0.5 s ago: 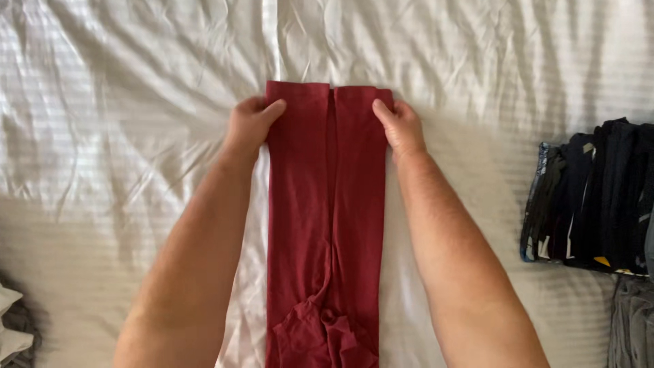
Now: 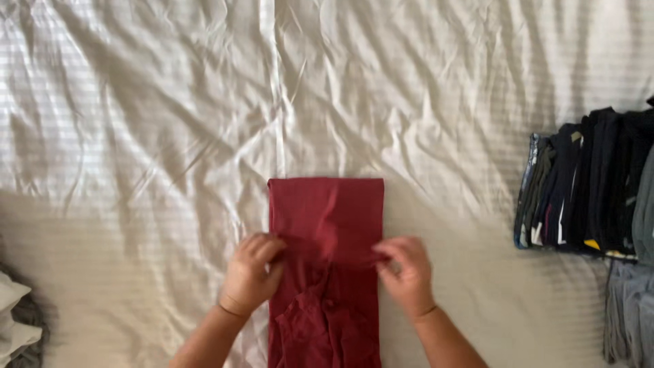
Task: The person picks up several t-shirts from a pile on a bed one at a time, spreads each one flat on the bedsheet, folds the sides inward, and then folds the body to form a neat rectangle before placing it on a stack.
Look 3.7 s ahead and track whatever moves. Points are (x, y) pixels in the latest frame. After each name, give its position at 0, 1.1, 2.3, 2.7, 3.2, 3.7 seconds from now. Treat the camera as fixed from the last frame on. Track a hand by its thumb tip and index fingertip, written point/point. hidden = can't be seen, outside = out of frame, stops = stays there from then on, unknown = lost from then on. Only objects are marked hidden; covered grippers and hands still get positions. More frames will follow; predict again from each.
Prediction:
maroon t-shirt: (326, 272) (321, 237) (327, 274) (348, 358) outside outside
left hand: (279, 258)/(285, 244) (240, 260)/(250, 260) (295, 293)/(280, 286) (306, 363)/outside outside outside
right hand: (380, 257)/(375, 243) (402, 270)/(397, 276) (367, 323)/(376, 305) outside outside outside

